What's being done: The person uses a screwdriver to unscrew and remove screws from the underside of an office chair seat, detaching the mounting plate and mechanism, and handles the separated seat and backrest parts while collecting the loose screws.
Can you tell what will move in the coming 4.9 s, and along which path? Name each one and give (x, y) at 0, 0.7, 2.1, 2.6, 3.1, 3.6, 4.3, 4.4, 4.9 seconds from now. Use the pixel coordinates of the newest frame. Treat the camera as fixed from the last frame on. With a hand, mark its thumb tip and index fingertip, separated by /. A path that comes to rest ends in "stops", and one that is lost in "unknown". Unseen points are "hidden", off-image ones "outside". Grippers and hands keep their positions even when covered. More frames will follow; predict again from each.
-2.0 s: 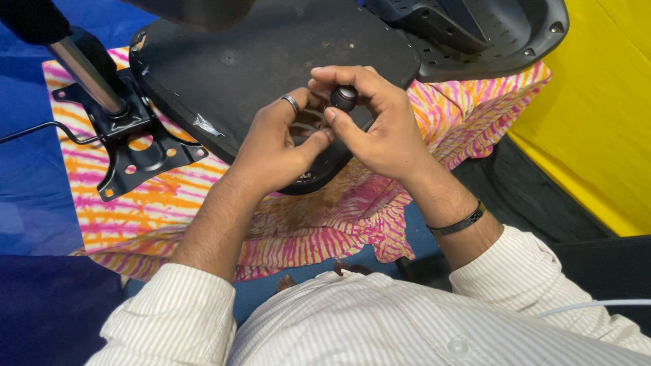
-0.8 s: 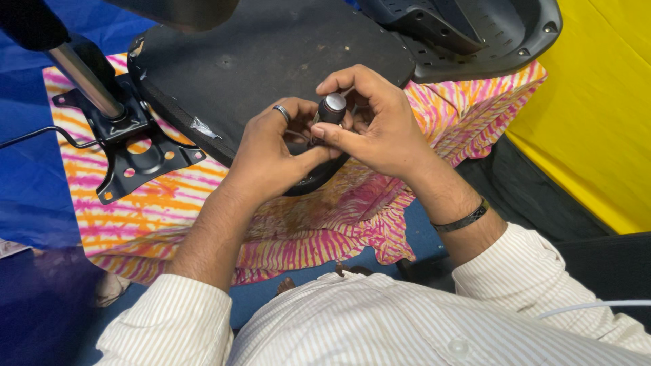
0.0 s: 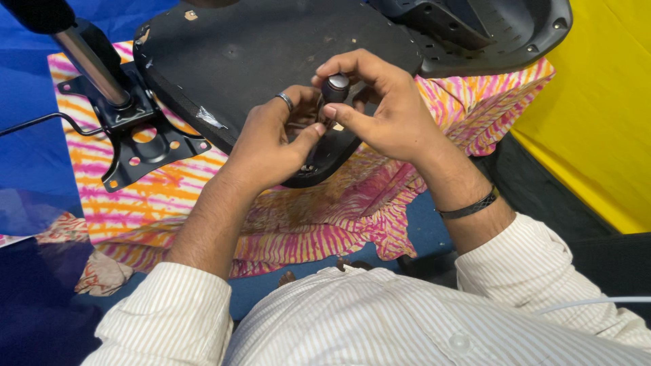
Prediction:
screwdriver with black cap: (333, 94) (346, 104) (327, 98) (324, 96) (340, 101) (336, 100) (388, 77) (389, 75) (351, 85)
chair mounting plate with gas cylinder: (130, 114) (130, 114) (130, 114) (130, 114) (130, 114) (130, 114) (130, 114) (130, 114) (98, 119)
left hand: (327, 130)/(323, 99) (335, 133)/(328, 106) (319, 137)/(321, 111) (315, 140)/(317, 115) (326, 145)/(321, 112) (302, 151)/(318, 126) (301, 134)/(299, 127) (274, 118)/(269, 111) outside
right hand: (325, 114)/(333, 77) (308, 124)/(328, 82) (325, 121)/(319, 79) (316, 117)/(318, 81) (310, 113)/(335, 75) (302, 120)/(330, 79) (354, 63)/(371, 69) (356, 62)/(374, 65) (326, 88)/(341, 90)

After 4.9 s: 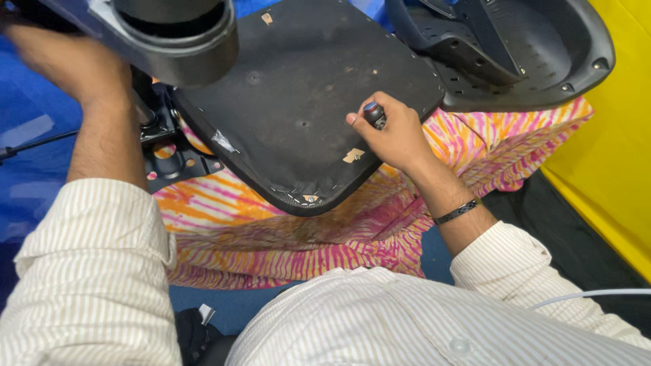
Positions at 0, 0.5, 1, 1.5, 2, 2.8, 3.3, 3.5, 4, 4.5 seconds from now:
screwdriver with black cap: (375, 116) (377, 115) (373, 101) (440, 98) (440, 86) (453, 88) (603, 103) outside outside (649, 58)
black padded chair seat: (305, 94) (305, 94) (305, 94) (305, 94) (332, 111) (300, 115) (252, 103) stops
chair mounting plate with gas cylinder: (158, 132) (151, 110) (145, 90) (269, 98) (302, 84) (299, 78) stops
slotted black plastic backrest: (514, 46) (514, 46) (514, 46) (514, 46) (514, 46) (514, 46) outside (593, 4) outside (594, 8)
perforated black plastic armrest: (463, 43) (463, 43) (463, 43) (463, 43) (463, 43) (463, 43) (463, 43) (486, 12) (452, 22) (456, 33)
right hand: (353, 118)/(366, 120) (350, 114)/(363, 122) (354, 100)/(354, 103) (422, 98)/(423, 103) (423, 91)/(437, 84) (429, 89)/(449, 108) (606, 27)/(592, 41) outside (628, 25)/(645, 51) (618, 11)/(621, 17)

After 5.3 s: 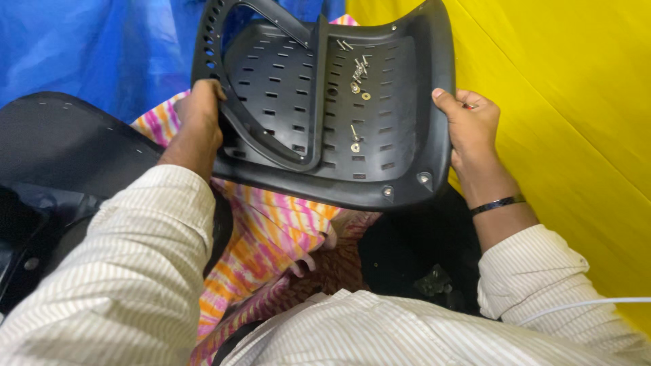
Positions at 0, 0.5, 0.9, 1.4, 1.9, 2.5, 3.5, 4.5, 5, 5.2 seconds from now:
screwdriver with black cap: (463, 106) (442, 145) hidden hidden hidden (424, 193) (246, 207) (267, 244) (130, 239) (162, 225)
black padded chair seat: (56, 213) (56, 213) (56, 213) (56, 213) (56, 213) (56, 213) (47, 250) (17, 270) outside outside
chair mounting plate with gas cylinder: (18, 239) (18, 239) (18, 239) (18, 239) (18, 239) (18, 239) (18, 239) (18, 239) (40, 198) (48, 182)
slotted black plastic backrest: (331, 102) (335, 111) (340, 108) (333, 98) (340, 105) (347, 109) (305, 136) stops
perforated black plastic armrest: (270, 86) (294, 97) (320, 93) (350, 93) (341, 89) (352, 86) (315, 103) stops
left hand: (221, 94)/(214, 97) (253, 103)/(226, 116) (276, 91)/(262, 107) (309, 58)/(296, 75) (268, 101)/(231, 123) (280, 93)/(244, 101) outside outside unknown
right hand: (438, 94)/(442, 98) (424, 120)/(427, 120) (423, 123)/(425, 123) (423, 122)/(422, 124) (428, 122)/(429, 123) (449, 124)/(462, 136) (171, 206)/(218, 204) (192, 224)/(236, 224) (45, 223)/(60, 197) (111, 231)/(127, 211)

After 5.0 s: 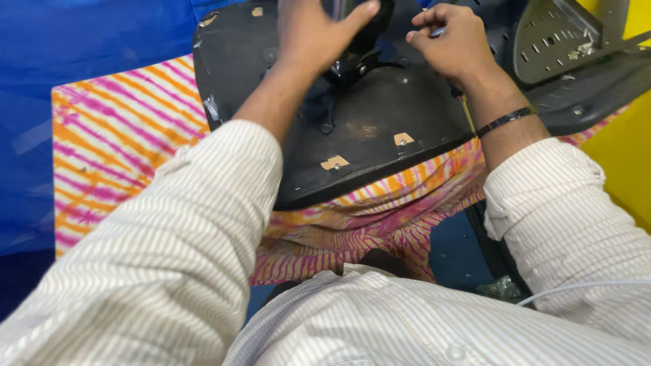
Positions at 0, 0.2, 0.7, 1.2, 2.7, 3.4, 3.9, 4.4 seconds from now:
screwdriver with black cap: (451, 71) (482, 66) (489, 94) hidden hidden hidden hidden (489, 119)
chair mounting plate with gas cylinder: (351, 43) (362, 34) (327, 75) (337, 55) (341, 56) (346, 58) (347, 58) (334, 65)
right hand: (412, 39)/(420, 28) (445, 60)/(453, 52) (462, 94)/(465, 92) (395, 72)/(389, 48) (412, 79)/(412, 72) (410, 79)/(411, 77) (408, 77)/(410, 75) (406, 82)/(409, 77)

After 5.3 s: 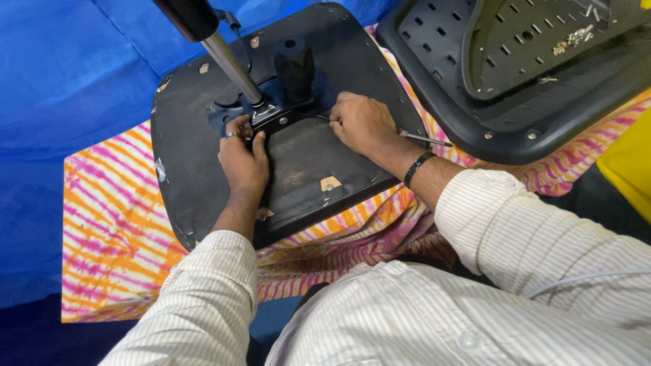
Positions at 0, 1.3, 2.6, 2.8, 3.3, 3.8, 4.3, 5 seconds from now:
screwdriver with black cap: (403, 133) (396, 116) (457, 17) (450, 20) (440, 17) (377, 48) (323, 82) (429, 29)
pair of screws with washers: hidden hidden hidden hidden hidden outside (364, 98) (360, 99)
left hand: (261, 134)/(246, 117) (371, 122)/(349, 104) (460, 26)/(458, 48) (453, 30)/(452, 52) (444, 28)/(444, 51) (379, 55)/(390, 73) (321, 85)/(344, 99) (430, 38)/(438, 61)
right hand: (331, 123)/(335, 122) (367, 81)/(367, 77) (581, 42)/(582, 25) (577, 36)/(594, 25) (596, 34)/(604, 27) outside (373, 96)/(373, 89) (588, 30)/(595, 22)

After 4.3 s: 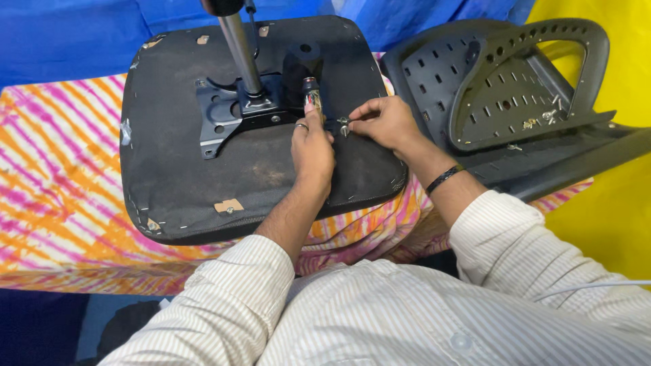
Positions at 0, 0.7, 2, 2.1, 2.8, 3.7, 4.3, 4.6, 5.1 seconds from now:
screwdriver with black cap: (312, 102) (415, 82) (413, 103) (410, 104) (383, 101) (356, 113) (290, 141) (266, 153) (214, 142)
metal screw with washer: hidden (519, 116) (459, 113) (456, 117) (427, 115) (399, 133) (342, 160) (318, 171) (273, 192)
metal screw: hidden hidden hidden hidden hidden (540, 64) (365, 129) (344, 142) (323, 144)
left hand: (311, 104)/(328, 122) (415, 90)/(417, 111) (448, 111)/(429, 112) (446, 115)/(426, 111) (419, 113)/(406, 112) (392, 127)/(377, 126) (323, 165)/(302, 159) (289, 179)/(277, 176) (235, 160)/(219, 161)
right hand: (354, 126)/(355, 120) (526, 115)/(531, 111) (453, 114)/(467, 105) (461, 120)/(471, 104) (541, 116)/(549, 112) (557, 62)/(551, 59) (378, 132)/(372, 126) (347, 140)/(346, 137) (332, 143)/(327, 139)

